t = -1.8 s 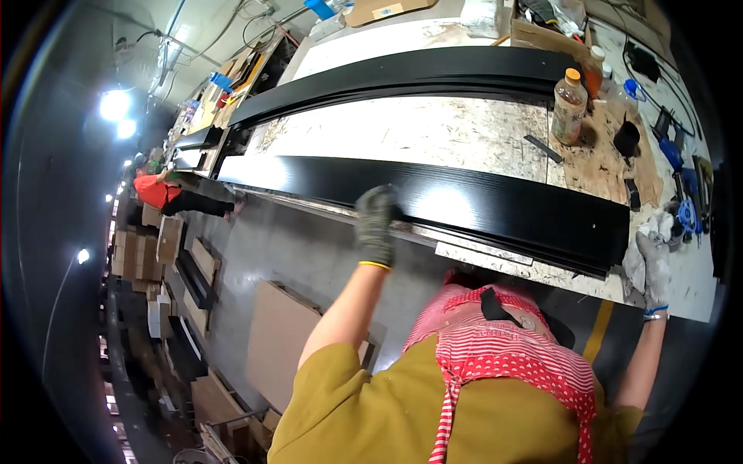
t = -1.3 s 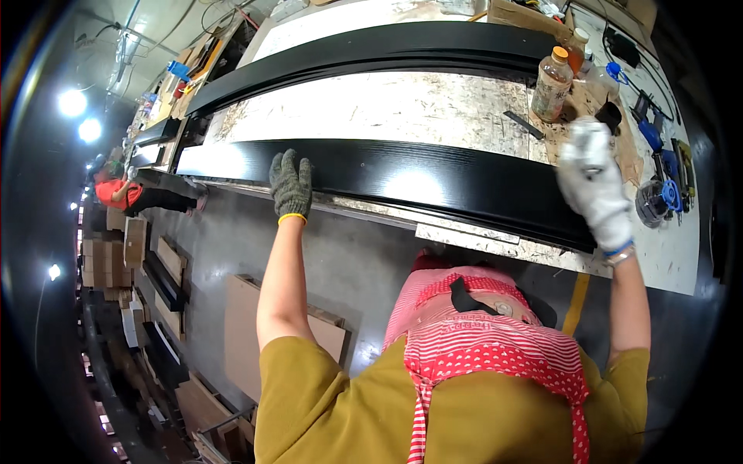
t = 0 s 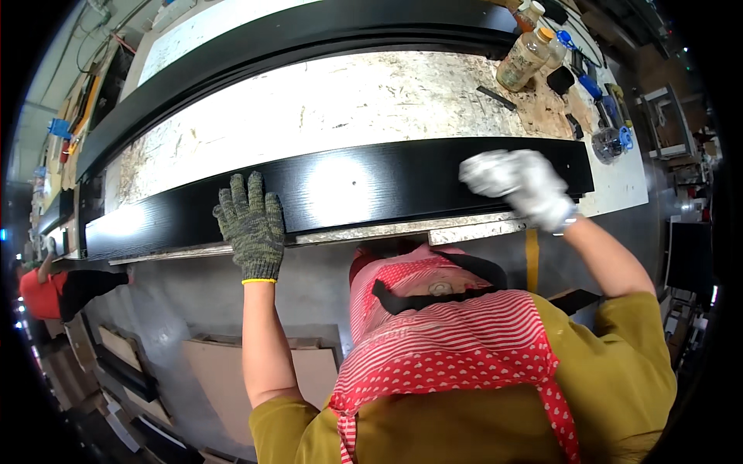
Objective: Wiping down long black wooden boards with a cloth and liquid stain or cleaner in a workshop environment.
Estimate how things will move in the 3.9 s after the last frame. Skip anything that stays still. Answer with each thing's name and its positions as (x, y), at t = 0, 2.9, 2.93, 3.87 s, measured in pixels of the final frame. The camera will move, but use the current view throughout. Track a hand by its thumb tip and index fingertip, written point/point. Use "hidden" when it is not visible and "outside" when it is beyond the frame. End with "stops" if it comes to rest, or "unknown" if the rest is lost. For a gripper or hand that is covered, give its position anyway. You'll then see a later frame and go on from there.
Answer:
white wiping cloth: (490, 173) (398, 20) (400, 19) (448, 170)
long black wooden board: (325, 189) (257, 46) (260, 43) (294, 20)
left hand: (268, 200)/(252, 176) (225, 45)/(218, 43) (243, 46)/(237, 43) (327, 186)/(328, 150)
right hand: (506, 159)/(484, 162) (410, 39)/(416, 17) (413, 38)/(420, 17) (487, 165)/(485, 155)

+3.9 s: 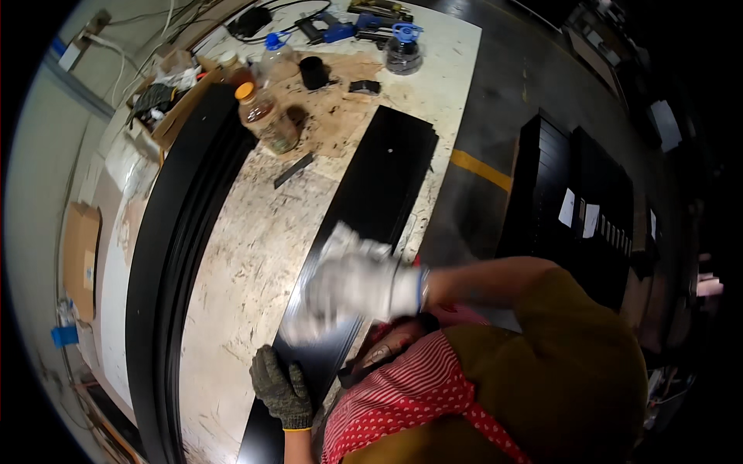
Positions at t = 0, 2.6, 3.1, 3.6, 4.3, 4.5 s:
white wiping cloth: (331, 273) (339, 206) (357, 269) (320, 281) (406, 183) (385, 206)
plastic bottle with orange cap: (268, 119) (268, 119) (268, 119) (268, 119) (267, 160) (316, 232)
left hand: (294, 368)/(266, 351) (303, 284)/(292, 269) (317, 277)/(316, 262) (238, 197)/(244, 200) (278, 167)/(246, 132) (315, 252)/(292, 203)
right hand: (345, 232)/(336, 226) (394, 150)/(379, 134) (347, 301)/(322, 293) (361, 274)/(337, 266) (434, 175)/(402, 175) (391, 190)/(371, 208)

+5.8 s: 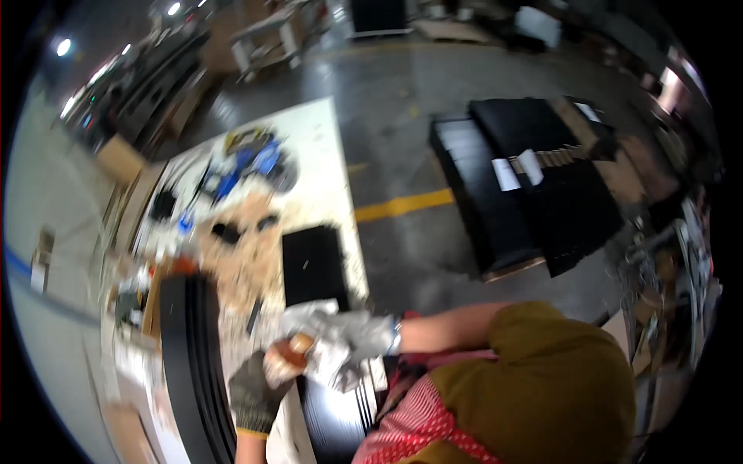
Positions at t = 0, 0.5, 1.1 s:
white wiping cloth: (325, 342) (386, 265) (337, 317)
plastic bottle with orange cap: (284, 361) (190, 277) (219, 274)
left hand: (292, 381)/(263, 355) (206, 266)/(188, 256) (254, 377)/(224, 373)
right hand: (322, 335)/(304, 334) (408, 240)/(391, 246) (343, 334)/(333, 328)

